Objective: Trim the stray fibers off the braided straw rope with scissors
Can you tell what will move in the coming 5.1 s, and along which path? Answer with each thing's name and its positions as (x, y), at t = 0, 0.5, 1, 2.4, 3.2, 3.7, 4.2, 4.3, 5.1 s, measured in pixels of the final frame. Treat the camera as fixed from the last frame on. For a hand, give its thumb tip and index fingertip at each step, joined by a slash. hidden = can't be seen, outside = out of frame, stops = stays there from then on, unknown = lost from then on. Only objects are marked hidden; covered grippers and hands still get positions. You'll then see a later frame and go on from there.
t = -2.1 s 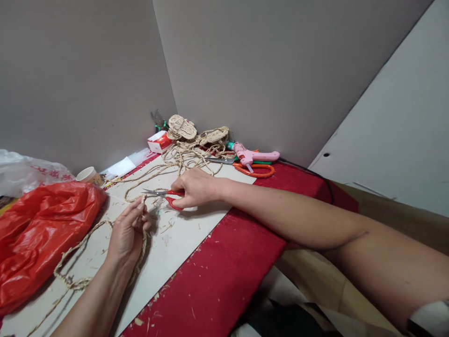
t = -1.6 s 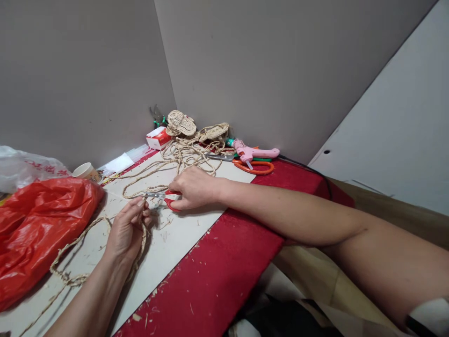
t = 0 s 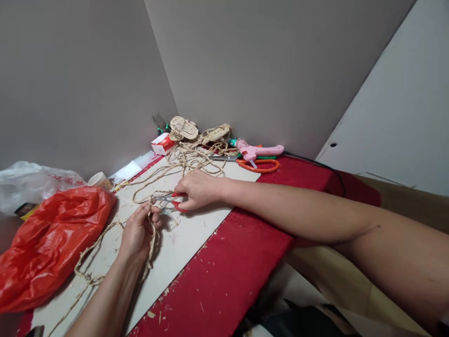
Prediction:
small red-handled scissors: (172, 198) (171, 199) (169, 201) (169, 202) (166, 199) (174, 181) (172, 181) (172, 214) (171, 199)
braided straw rope: (151, 203) (151, 205) (151, 203) (153, 203) (141, 196) (149, 197) (142, 202) (141, 204) (149, 205)
left hand: (155, 205)/(153, 204) (154, 205)/(152, 209) (158, 204)/(152, 208) (156, 205)/(148, 214) (140, 206)/(140, 198) (151, 201)/(150, 203) (140, 204)/(144, 201) (142, 204)/(145, 199) (149, 209)/(143, 211)
right hand: (177, 205)/(185, 199) (176, 206)/(182, 197) (174, 208)/(182, 201) (176, 209)/(182, 199) (175, 206)/(180, 198) (178, 190)/(181, 182) (173, 193)/(182, 194) (177, 220)/(185, 218) (176, 206)/(180, 194)

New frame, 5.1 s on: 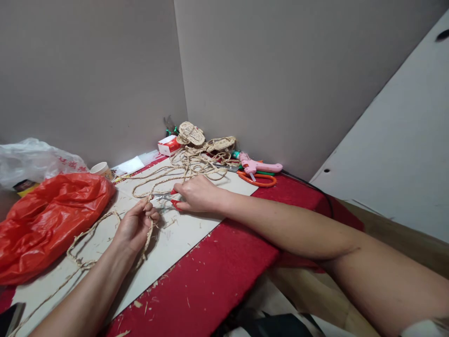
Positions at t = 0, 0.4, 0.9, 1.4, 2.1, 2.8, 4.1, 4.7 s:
left hand: (149, 202)/(143, 203) (149, 200)/(147, 200) (155, 203)/(153, 201) (156, 204)/(153, 203) (150, 201)/(153, 193) (153, 200)/(154, 196) (157, 204)/(156, 201) (156, 202)/(155, 199)
right hand: (176, 204)/(180, 193) (176, 202)/(181, 198) (174, 205)/(183, 202) (175, 206)/(184, 203) (176, 199)/(184, 200) (178, 201)/(185, 201) (178, 209)/(186, 203) (173, 197)/(187, 199)

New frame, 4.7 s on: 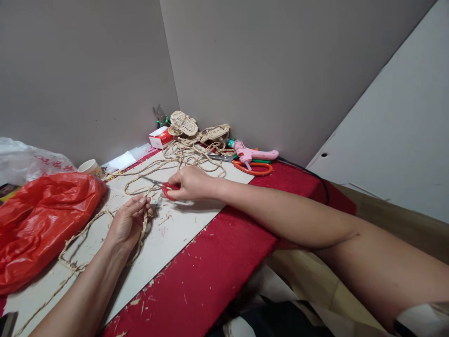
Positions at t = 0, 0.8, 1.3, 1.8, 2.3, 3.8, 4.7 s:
small red-handled scissors: (163, 186) (160, 178) (164, 175) (169, 155) (163, 189) (166, 198) (157, 178)
braided straw rope: (147, 199) (158, 199) (162, 202) (149, 199) (145, 199) (144, 199) (150, 193)
left hand: (148, 200)/(147, 197) (160, 200)/(160, 201) (162, 204)/(161, 200) (152, 198)/(148, 203) (145, 198)/(142, 201) (144, 200)/(143, 197) (152, 196)/(149, 193)
right hand: (165, 193)/(180, 194) (155, 187)/(179, 185) (156, 186)/(181, 183) (166, 164)/(180, 168) (167, 196)/(176, 198) (171, 205)/(181, 201) (151, 183)/(162, 191)

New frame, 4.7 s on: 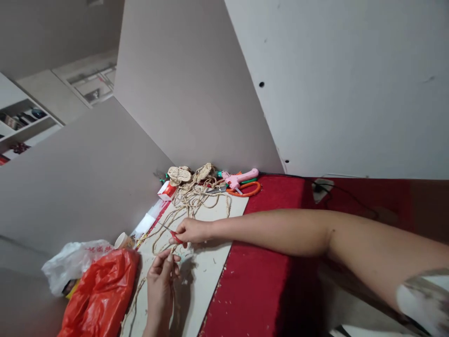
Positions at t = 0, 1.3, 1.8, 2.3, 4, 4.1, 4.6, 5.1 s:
small red-handled scissors: (174, 235) (181, 188) (191, 168) (178, 229) (129, 226) (129, 220) (148, 213) (158, 246)
braided straw rope: (173, 251) (142, 223) (139, 222) (178, 266) (168, 277) (170, 273) (176, 266) (173, 269)
left hand: (173, 254)/(172, 251) (106, 259)/(102, 266) unknown
right hand: (170, 242)/(182, 246) (171, 198)/(181, 199) (182, 172)/(190, 175) (180, 240)/(189, 234) (133, 229)/(135, 227) (133, 225)/(137, 223) (147, 222)/(156, 226) (155, 256)/(161, 258)

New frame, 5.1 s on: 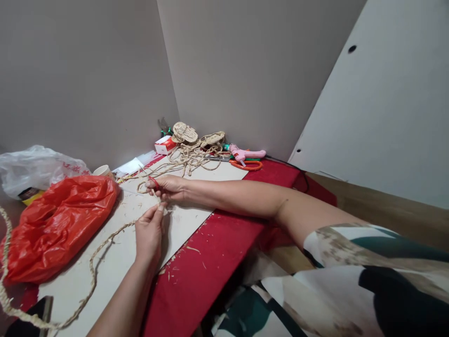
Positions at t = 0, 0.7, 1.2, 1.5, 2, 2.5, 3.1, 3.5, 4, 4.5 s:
small red-handled scissors: (150, 179) (158, 174) (160, 173) (165, 175) (170, 170) (177, 210) (178, 211) (175, 200) (175, 209) (174, 206)
right hand: (144, 186)/(150, 190) (156, 181)/(166, 187) (160, 182)/(171, 187) (165, 180)/(176, 185) (168, 178)/(183, 181) (185, 215)/(192, 210) (185, 212)/(191, 211) (178, 207)/(188, 203) (183, 213)/(186, 205) (181, 210)/(184, 202)

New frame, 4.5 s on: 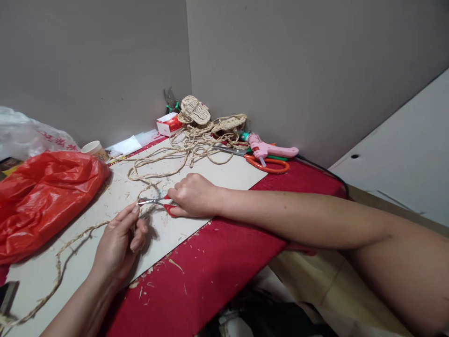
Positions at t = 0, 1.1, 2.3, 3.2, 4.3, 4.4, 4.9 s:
small red-handled scissors: (163, 202) (162, 203) (166, 190) (167, 174) (172, 157) (174, 155) (177, 159)
braided straw rope: (138, 202) (139, 204) (139, 205) (146, 205) (151, 211) (153, 212) (160, 214)
left hand: (142, 208)/(141, 211) (145, 209)/(142, 212) (142, 207)/(149, 205) (146, 208)/(155, 208) (154, 218)/(157, 219) (150, 216)/(158, 220) (158, 220)/(159, 218)
right hand: (169, 209)/(176, 198) (167, 213)/(176, 204) (170, 199)/(186, 201) (155, 189)/(170, 194) (168, 166)/(182, 171) (170, 164)/(181, 169) (171, 165)/(177, 169)

